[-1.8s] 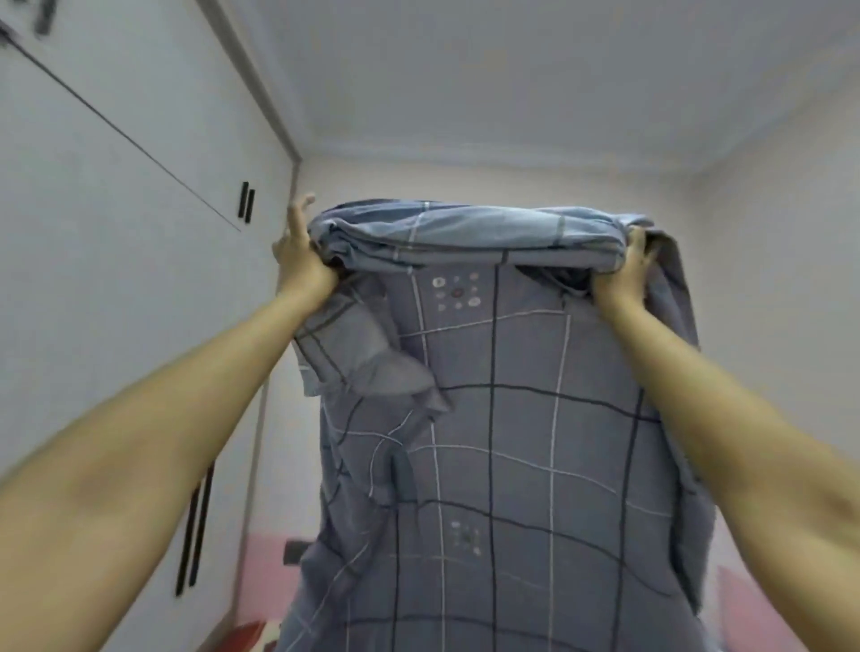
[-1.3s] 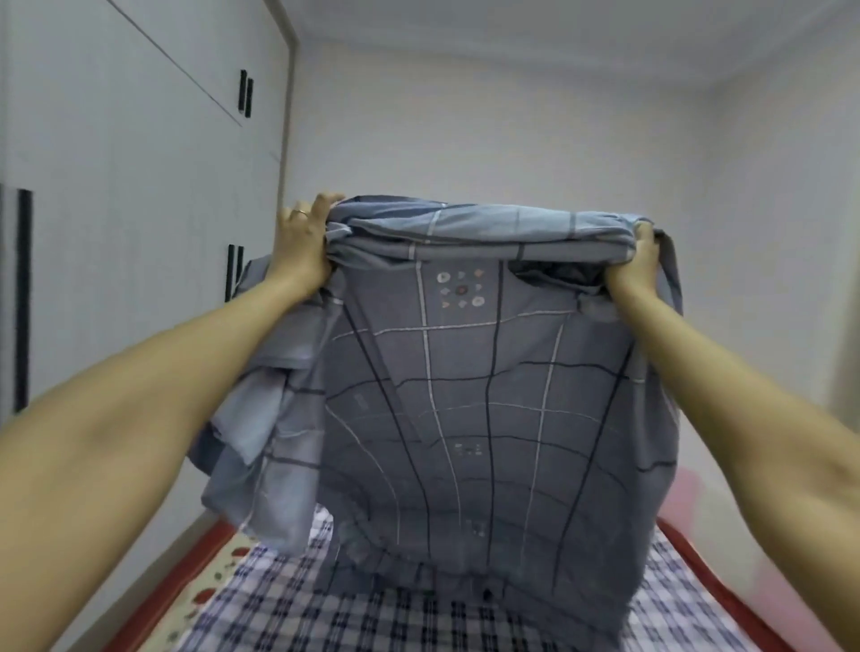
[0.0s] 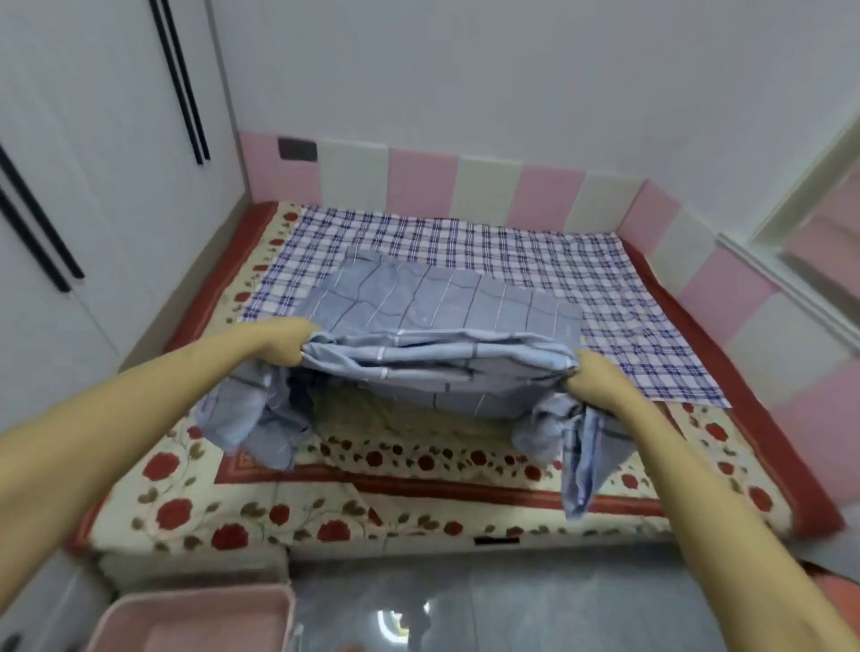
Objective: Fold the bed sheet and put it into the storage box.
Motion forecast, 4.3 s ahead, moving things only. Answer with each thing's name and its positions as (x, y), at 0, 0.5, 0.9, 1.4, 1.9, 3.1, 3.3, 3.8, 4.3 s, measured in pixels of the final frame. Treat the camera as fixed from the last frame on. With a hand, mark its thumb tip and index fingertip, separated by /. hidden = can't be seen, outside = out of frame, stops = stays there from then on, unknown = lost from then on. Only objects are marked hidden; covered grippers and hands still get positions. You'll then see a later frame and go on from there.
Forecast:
blue-gray grid-pattern bed sheet: (430, 347) (452, 416) (469, 472) (469, 408) (441, 368) (373, 404) (369, 403) (374, 399) (359, 401)

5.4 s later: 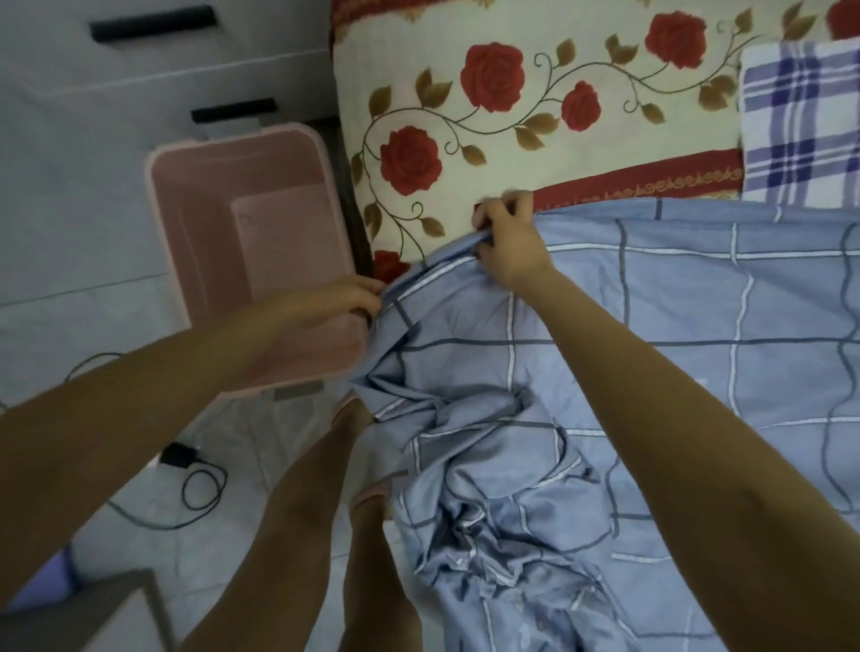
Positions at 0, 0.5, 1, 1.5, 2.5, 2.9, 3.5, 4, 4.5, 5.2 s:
blue-gray grid-pattern bed sheet: (632, 450) (600, 441) (576, 420) (625, 419) (615, 397) (598, 393) (643, 409) (652, 399) (634, 401) (674, 411)
left hand: (383, 314)/(396, 311) (364, 362)/(386, 343) (291, 289)/(284, 269) (412, 219)/(407, 238) (419, 233)/(407, 225) (352, 183)/(363, 173) (476, 199)/(465, 193) (460, 163)/(460, 170) (460, 167)/(457, 165) (668, 198)/(657, 188)
right hand: (488, 243)/(482, 222) (504, 235)/(484, 223) (508, 218)/(508, 182) (563, 205)/(565, 209) (548, 172)/(539, 177) (537, 165)/(536, 155) (619, 219)/(628, 211) (632, 198)/(643, 201) (628, 198)/(634, 198) (766, 235)/(757, 211)

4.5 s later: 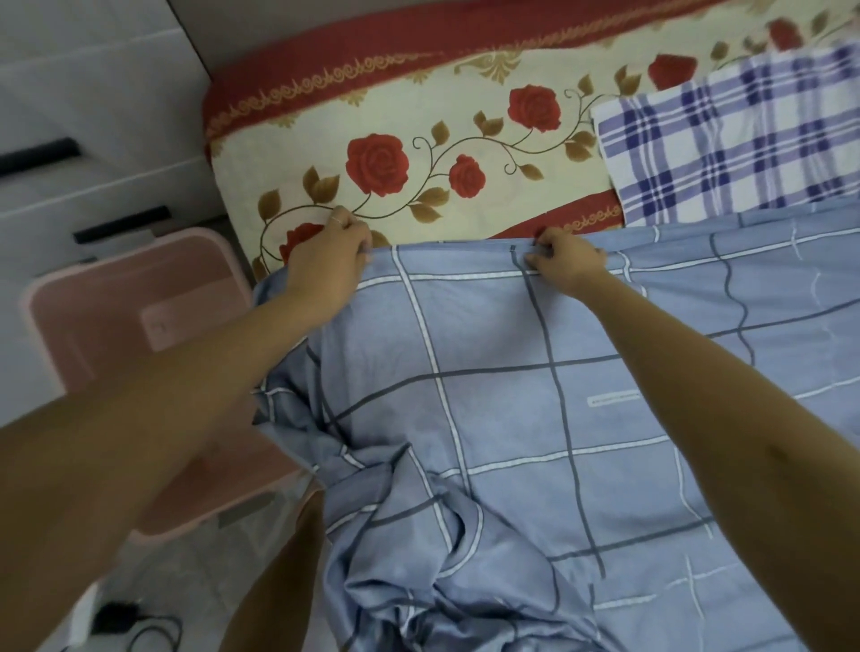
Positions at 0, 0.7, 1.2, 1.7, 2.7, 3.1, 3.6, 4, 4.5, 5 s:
blue-gray grid-pattern bed sheet: (585, 444) (625, 440) (638, 426) (640, 413) (722, 370) (740, 375) (757, 359) (704, 370) (684, 449) (605, 484)
left hand: (364, 249)/(361, 247) (565, 242)/(554, 233) (586, 251)/(575, 240) (570, 229)/(560, 233) (656, 226)/(639, 218) (655, 224)/(641, 217) (654, 224)/(641, 216) (658, 223)/(640, 215) (518, 413)/(534, 372) (301, 379)/(260, 360)
right hand: (531, 247)/(537, 244) (657, 257)/(644, 236) (681, 244)/(681, 232) (679, 230)/(681, 223) (802, 196)/(787, 203) (828, 213)/(822, 194) (756, 199)/(800, 189) (740, 181)/(774, 170) (601, 467)/(624, 444) (391, 578)/(452, 499)

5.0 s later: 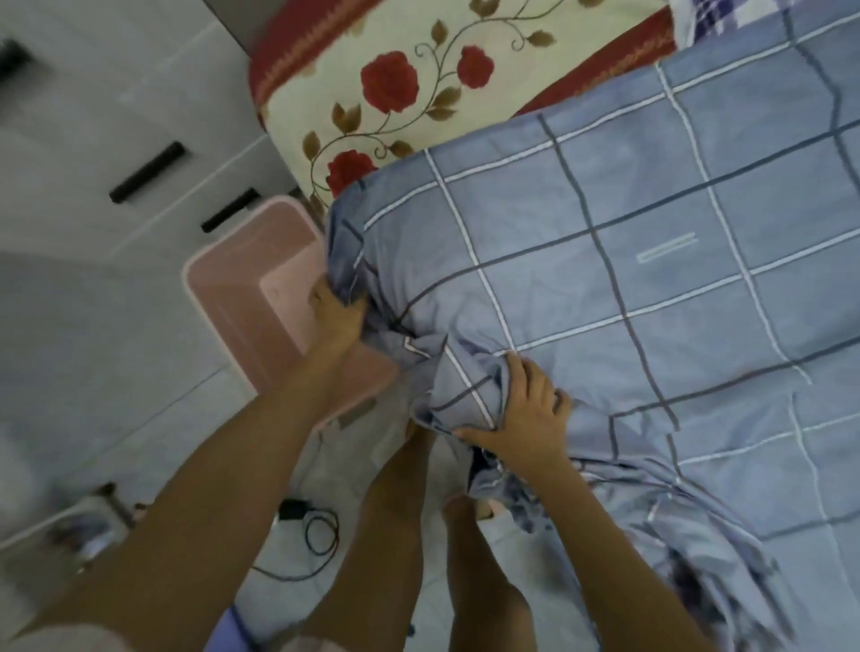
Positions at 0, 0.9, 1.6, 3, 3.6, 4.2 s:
blue-gray grid-pattern bed sheet: (658, 336) (555, 329) (522, 314) (597, 339) (803, 461) outside
left hand: (363, 291)/(332, 285) (310, 257)/(306, 258) (307, 253)/(289, 254) (365, 311)/(318, 320) (536, 542)/(542, 534) outside
right hand: (453, 428)/(507, 373) (357, 215)/(342, 200) (330, 225)/(331, 220) (430, 362)/(468, 323) (547, 614)/(562, 562) outside

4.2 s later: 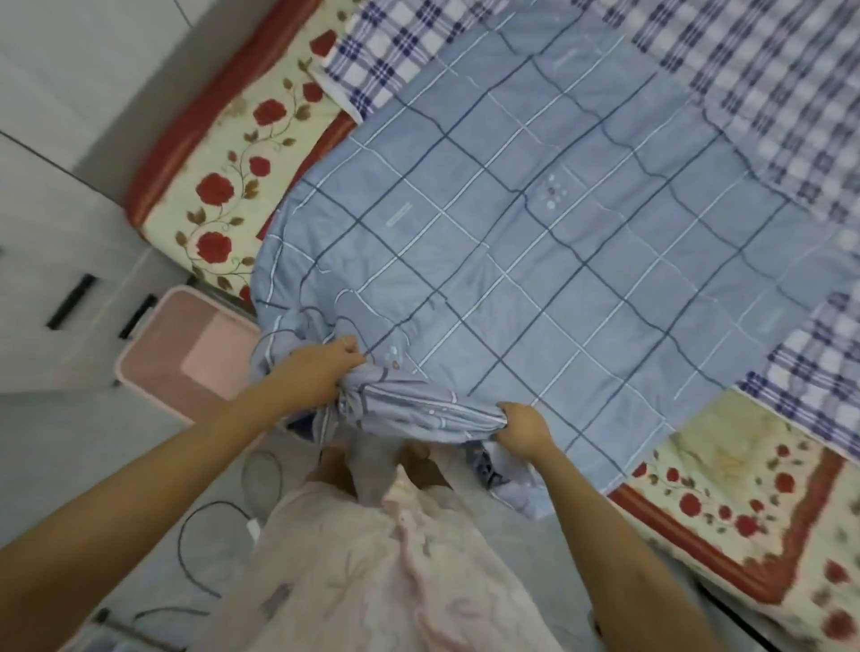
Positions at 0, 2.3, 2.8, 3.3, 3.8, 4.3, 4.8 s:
blue-gray grid-pattern bed sheet: (524, 276) hidden hidden hidden outside outside (697, 116)

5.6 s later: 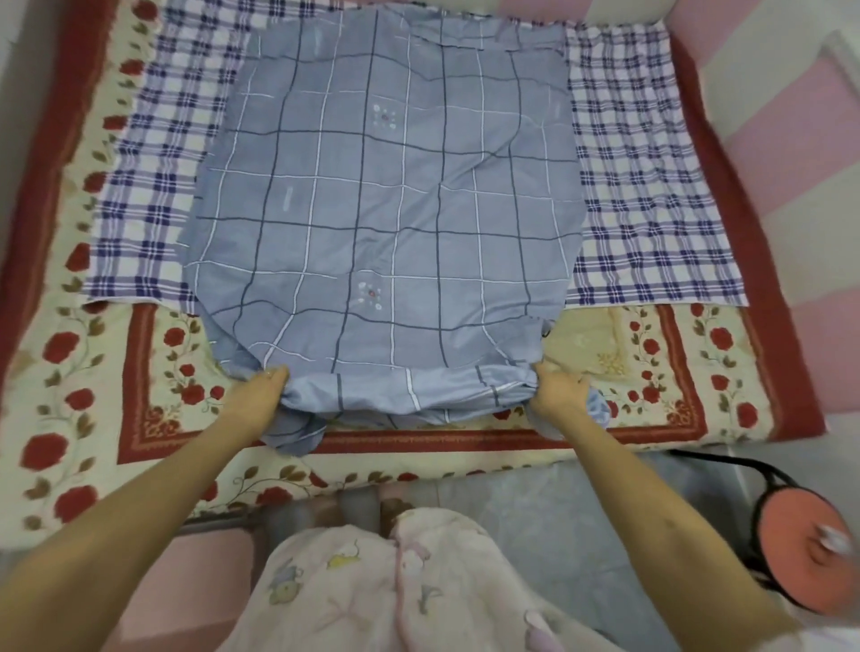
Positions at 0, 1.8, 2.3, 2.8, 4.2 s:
blue-gray grid-pattern bed sheet: (390, 229) hidden hidden (433, 254) (471, 292)

